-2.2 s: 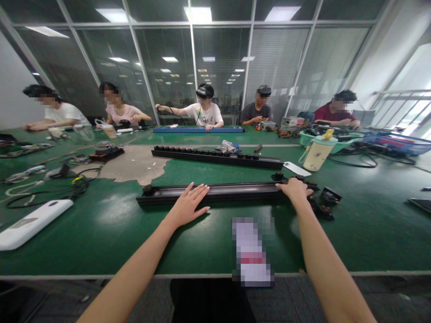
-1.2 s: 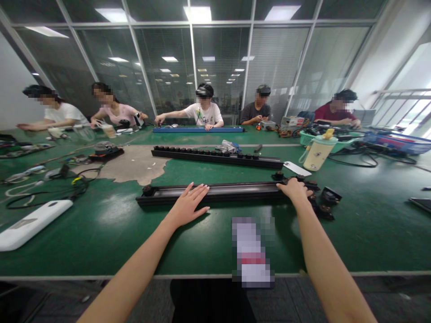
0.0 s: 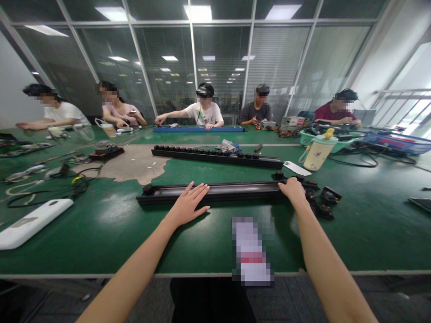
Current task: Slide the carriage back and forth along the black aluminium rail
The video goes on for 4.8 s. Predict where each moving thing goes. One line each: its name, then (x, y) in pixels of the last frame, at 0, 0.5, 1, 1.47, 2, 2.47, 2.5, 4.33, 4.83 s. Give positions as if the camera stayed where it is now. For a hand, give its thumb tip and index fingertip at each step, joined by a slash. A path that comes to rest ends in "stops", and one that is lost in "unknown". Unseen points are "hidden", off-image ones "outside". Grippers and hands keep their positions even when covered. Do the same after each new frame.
right hand: (280, 183)/(289, 182) (280, 183)/(290, 182) (282, 183)/(292, 182) (283, 183)/(294, 182) (284, 183)/(295, 182) (285, 183)/(295, 182) (285, 183)/(295, 183) (292, 184)/(302, 183) (296, 185)/(305, 185)

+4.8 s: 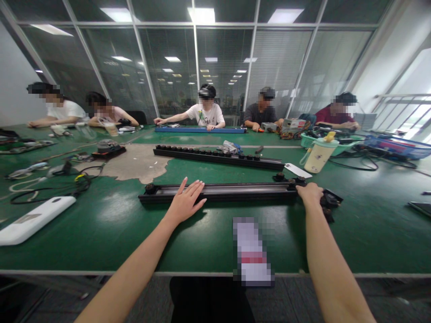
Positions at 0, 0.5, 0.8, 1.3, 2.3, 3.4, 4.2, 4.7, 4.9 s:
left hand: (204, 200)/(206, 184) (154, 185)/(143, 184) (154, 186)/(144, 182) (155, 186)/(147, 183) (155, 187)/(148, 186) stops

